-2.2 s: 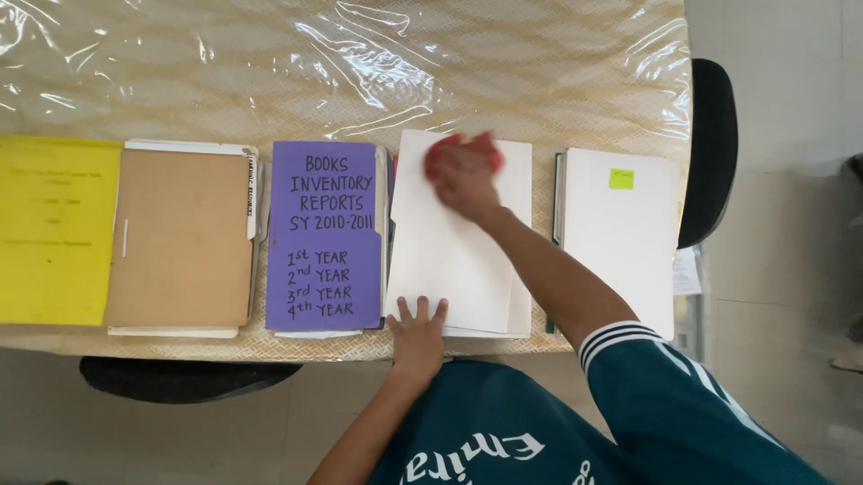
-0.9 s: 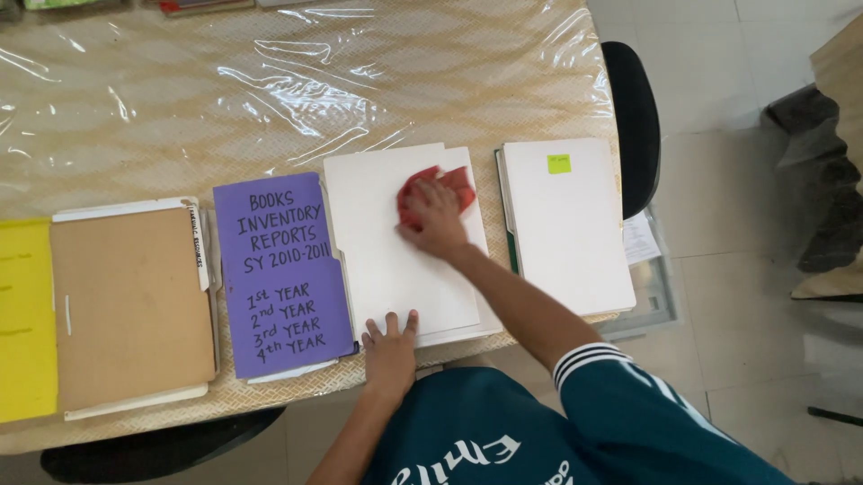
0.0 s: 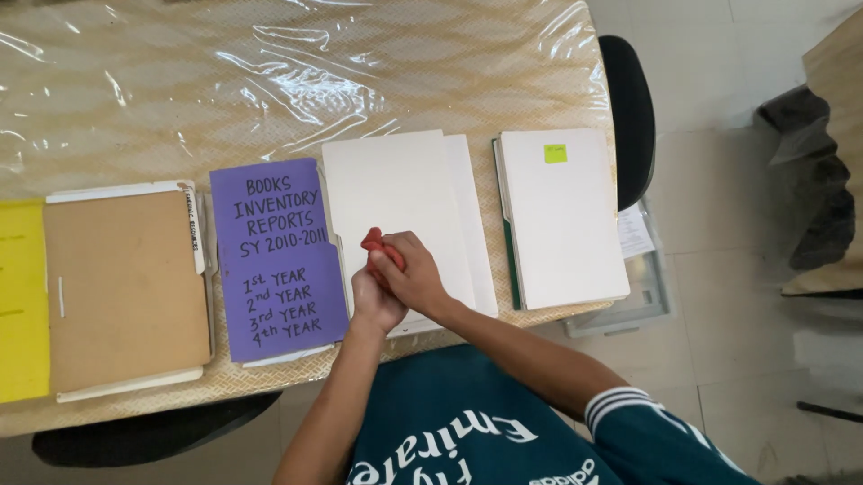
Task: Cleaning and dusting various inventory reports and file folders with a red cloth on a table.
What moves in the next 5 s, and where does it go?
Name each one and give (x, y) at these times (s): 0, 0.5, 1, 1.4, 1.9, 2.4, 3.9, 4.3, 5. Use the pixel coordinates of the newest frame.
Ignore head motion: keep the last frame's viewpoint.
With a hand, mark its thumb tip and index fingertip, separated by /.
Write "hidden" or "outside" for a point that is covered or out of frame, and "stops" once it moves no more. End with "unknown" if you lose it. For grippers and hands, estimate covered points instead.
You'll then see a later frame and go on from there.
red cloth: (382, 252) (354, 268) (391, 203) (407, 218) (437, 259) (442, 205) (473, 234) (463, 250) (458, 270)
white folder with long yellow label: (401, 229) (401, 229) (401, 229) (401, 229) (401, 229) (401, 229) (414, 218) (416, 217) (419, 195)
left hand: (374, 254)/(391, 246) (339, 237)/(370, 208) (364, 207)/(400, 195) (393, 223)/(414, 227) (388, 265)/(396, 223) (403, 300)/(407, 279) (362, 280)/(355, 272) (361, 283)/(350, 274) (434, 292)/(431, 260)
right hand: (376, 254)/(379, 244) (340, 276)/(348, 263) (388, 205)/(394, 184) (396, 224)/(411, 209) (414, 283)/(415, 249) (419, 216)/(419, 196) (467, 226)/(478, 216) (458, 242)/(476, 226) (440, 230)/(443, 219)

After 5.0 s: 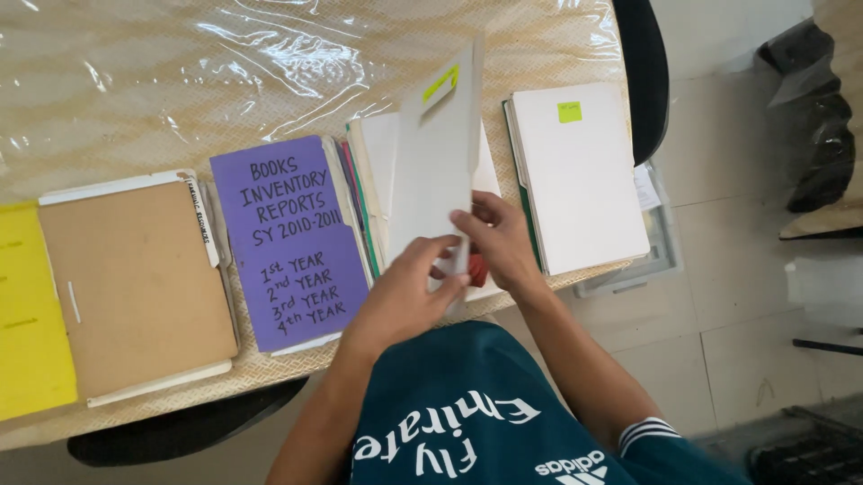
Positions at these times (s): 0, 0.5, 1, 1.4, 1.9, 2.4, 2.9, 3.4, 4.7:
red cloth: (477, 269) (477, 269) (477, 269) (477, 269) (477, 269) (460, 249) (382, 159) (359, 170) (461, 175)
white folder with long yellow label: (437, 175) (501, 184) (573, 162) (565, 175) (581, 176) stops
left hand: (457, 274)/(450, 241) (418, 210)/(413, 190) (509, 198)/(497, 188) (520, 216)/(512, 212) (531, 213)/(519, 196) (405, 285)/(387, 254) (405, 282)/(397, 261) (405, 285)/(393, 262) (410, 289)/(398, 258)
right hand: (457, 210)/(457, 198) (551, 208)/(536, 194) (621, 184)/(614, 173) (611, 204)/(615, 178) (614, 194)/(617, 171) (457, 290)/(433, 249) (383, 176)/(384, 138) (370, 192)/(365, 161) (460, 199)/(463, 174)

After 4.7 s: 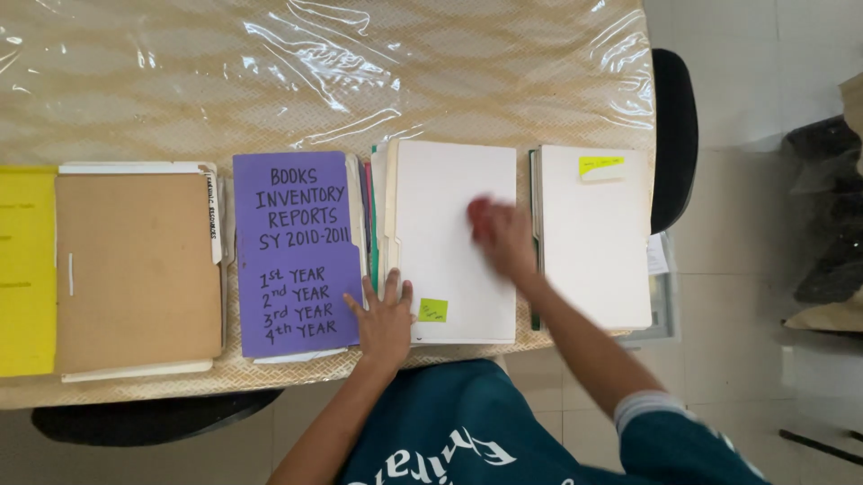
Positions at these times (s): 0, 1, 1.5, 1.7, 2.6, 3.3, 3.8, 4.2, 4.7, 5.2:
red cloth: (483, 216) (421, 259) (431, 268) (451, 316) (499, 214) (536, 282) (548, 285) (558, 284) (568, 286) (558, 287)
left hand: (411, 318)/(404, 285) (400, 307)/(410, 281) (409, 317)/(415, 284) (410, 316)/(414, 285) (411, 317)/(412, 286) (492, 293)/(483, 263) (515, 291)/(488, 263) (504, 290)/(489, 258) (494, 261)/(475, 235) (511, 265)/(486, 242)
right hand: (476, 237)/(483, 213) (421, 282)/(419, 248) (426, 290)/(430, 263) (444, 338)/(445, 308) (489, 234)/(500, 202) (536, 253)/(520, 257) (538, 258)/(519, 264) (552, 256)/(534, 259) (564, 257)/(549, 262) (553, 257)/(535, 260)

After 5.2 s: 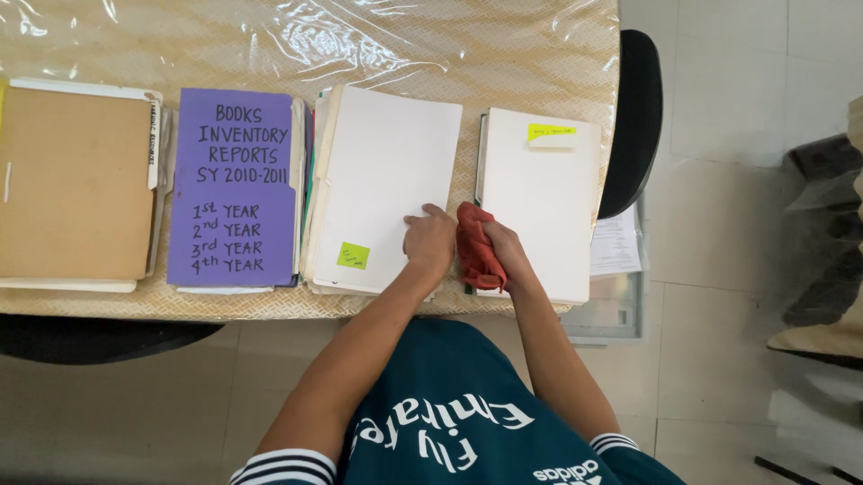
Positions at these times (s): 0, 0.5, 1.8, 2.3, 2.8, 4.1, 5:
red cloth: (477, 248) (480, 252) (364, 159) (366, 126) (378, 197) (479, 289) (422, 272)
white folder with square green sticky note: (384, 193) (384, 193) (384, 193) (384, 193) (384, 193) (376, 211) (337, 185)
left hand: (448, 231)/(424, 205) (435, 238)/(419, 203) (391, 295)/(385, 267) (388, 306)/(391, 292) (391, 297)/(387, 288) (428, 252)/(399, 224) (303, 202)/(300, 187)
right hand: (486, 223)/(471, 227) (486, 231)/(474, 227) (354, 179)/(350, 163) (350, 123)/(357, 108) (375, 210)/(368, 183) (473, 260)/(469, 258) (425, 242)/(412, 243)

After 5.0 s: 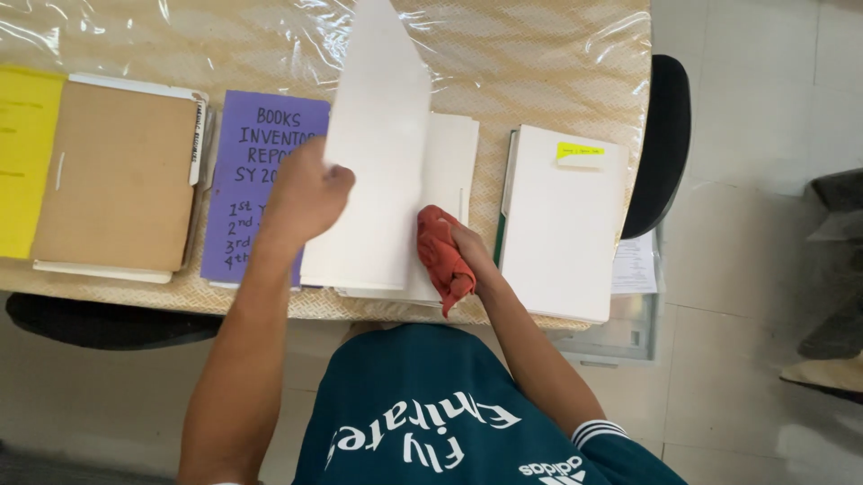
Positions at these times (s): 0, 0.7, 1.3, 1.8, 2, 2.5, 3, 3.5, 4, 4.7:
red cloth: (442, 257) (486, 251) (387, 151) (357, 169) (367, 126) (436, 133) (421, 180) (412, 254) (354, 208) (347, 185)
white folder with square green sticky note: (371, 162) (403, 188) (392, 192) stops
left hand: (340, 170)/(338, 157) (357, 218)/(350, 199) (383, 269)/(389, 247) (380, 273)/(387, 245) (378, 277)/(388, 246) (378, 269)/(389, 242) (373, 273)/(386, 246) (379, 266)/(384, 252) (379, 272)/(384, 243) (376, 274)/(382, 245)
right hand: (448, 228)/(434, 229) (475, 225)/(486, 210) (378, 161)/(381, 138) (355, 178)/(350, 147) (351, 145)/(354, 118) (430, 144)/(433, 113) (419, 191)/(420, 163) (411, 265)/(408, 238) (347, 213)/(337, 187) (342, 204)/(337, 187)

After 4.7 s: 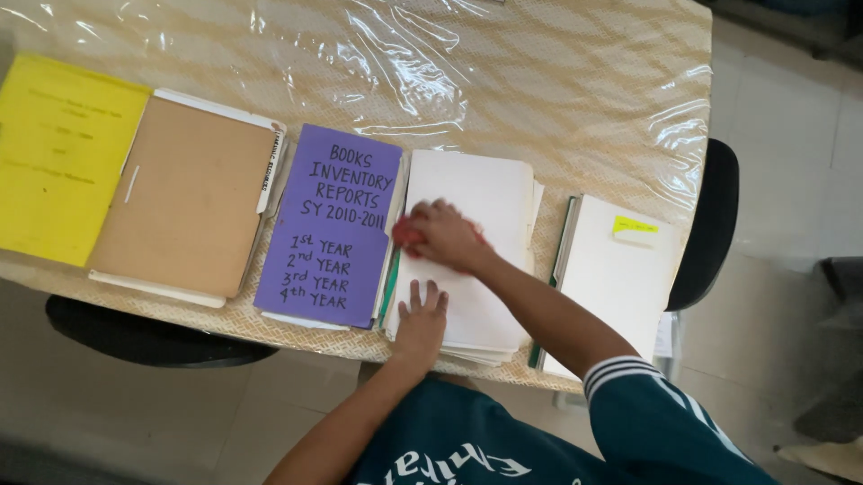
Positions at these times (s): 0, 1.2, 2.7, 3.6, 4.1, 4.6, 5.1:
red cloth: (418, 233) (481, 283) (436, 261) (483, 236) (479, 317) (528, 327) (529, 311)
white folder with square green sticky note: (462, 252) (462, 252) (462, 252) (462, 252) (462, 252) (474, 247) (462, 233)
left hand: (433, 321)/(441, 292) (427, 314)/(439, 289) (427, 315)/(385, 247) (426, 325)/(395, 262) (431, 329)/(399, 259) (432, 274)/(409, 255) (432, 248)/(420, 209)
right hand: (411, 251)/(408, 233) (472, 288)/(488, 260) (423, 276)/(419, 246) (475, 251)/(475, 222) (469, 333)/(475, 303) (543, 290)/(539, 305) (554, 288)/(553, 284)

